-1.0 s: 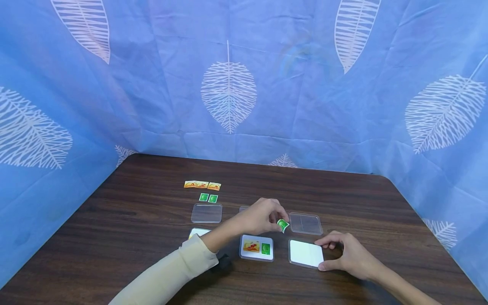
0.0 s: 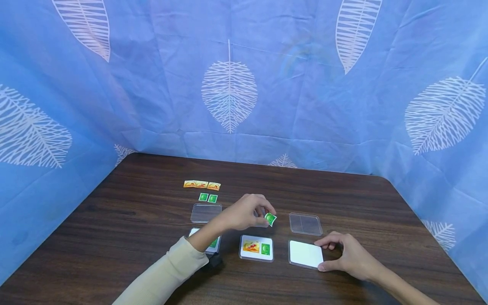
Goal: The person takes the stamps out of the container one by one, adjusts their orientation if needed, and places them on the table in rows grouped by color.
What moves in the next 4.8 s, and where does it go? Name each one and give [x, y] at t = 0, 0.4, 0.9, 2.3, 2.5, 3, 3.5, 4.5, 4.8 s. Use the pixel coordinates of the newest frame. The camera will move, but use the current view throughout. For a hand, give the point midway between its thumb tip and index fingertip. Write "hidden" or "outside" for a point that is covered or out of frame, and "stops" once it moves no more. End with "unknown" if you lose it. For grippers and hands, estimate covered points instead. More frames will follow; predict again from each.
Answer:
green stamp: [270, 219] [266, 214] [259, 209] [230, 200] [226, 196] [217, 194] [206, 193] [196, 193] [195, 193]
left hand: [277, 220] [273, 216] [266, 210] [237, 200] [232, 197] [223, 195] [213, 193] [203, 192] [202, 193]

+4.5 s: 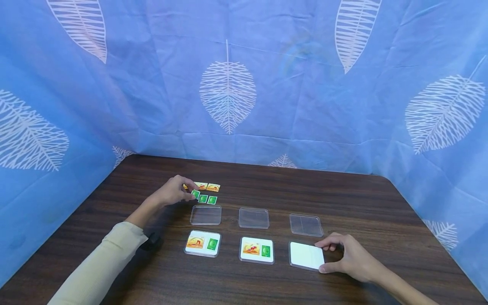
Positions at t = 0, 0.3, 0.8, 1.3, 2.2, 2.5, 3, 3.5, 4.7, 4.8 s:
left hand: [202, 194] [201, 194] [201, 195] [202, 195] [218, 197] [231, 201] [244, 210] [256, 221] [264, 229] [264, 230]
right hand: [321, 256] [321, 256] [321, 257] [321, 257] [321, 257] [321, 257] [322, 258] [302, 250] [272, 252] [272, 252]

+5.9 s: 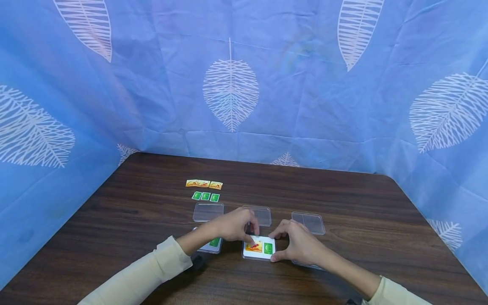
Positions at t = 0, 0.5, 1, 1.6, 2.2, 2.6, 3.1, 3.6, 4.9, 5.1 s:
orange-yellow stamp: [255, 247] [254, 246] [254, 245] [256, 244] [256, 239] [255, 239] [253, 239] stops

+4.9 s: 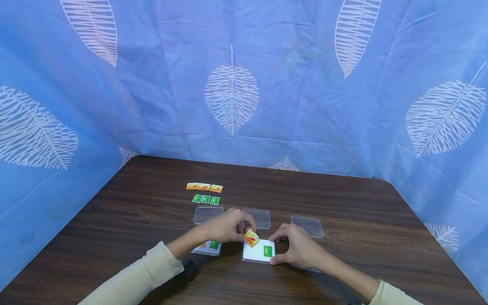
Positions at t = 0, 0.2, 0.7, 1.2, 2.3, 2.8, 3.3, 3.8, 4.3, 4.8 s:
orange-yellow stamp: [252, 238] [251, 238] [250, 237] [247, 234] [243, 229] [239, 223] [238, 215] [233, 207] [233, 203] [234, 201]
left hand: [256, 236] [256, 235] [254, 234] [251, 232] [246, 226] [242, 221] [240, 214] [236, 205] [237, 201] [236, 199]

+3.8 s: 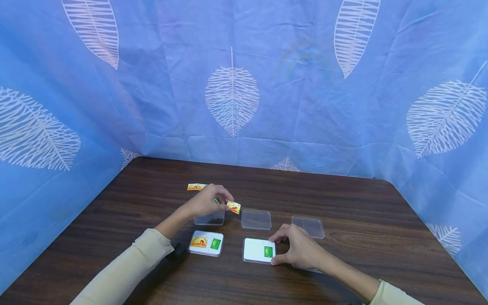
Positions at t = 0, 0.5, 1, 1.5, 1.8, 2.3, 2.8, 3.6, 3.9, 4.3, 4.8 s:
orange-yellow stamp: [233, 208] [234, 203] [234, 201] [234, 199] [232, 196] [232, 191] [224, 186] [202, 183] [193, 183] [185, 183] [181, 185]
left hand: [236, 206] [237, 201] [237, 200] [236, 198] [235, 195] [235, 189] [228, 186] [205, 183] [196, 182] [188, 182] [183, 183]

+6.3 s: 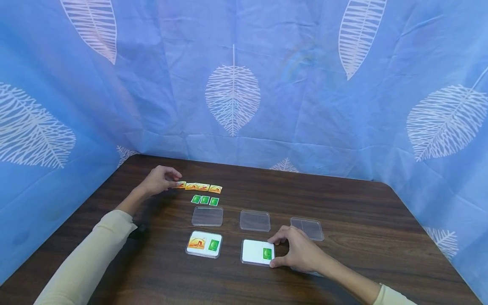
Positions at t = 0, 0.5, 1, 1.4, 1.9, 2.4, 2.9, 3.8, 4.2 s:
left hand: [185, 181] [208, 193] [237, 203] [249, 212] [263, 226] [272, 238] [273, 248] [271, 253] [271, 254]

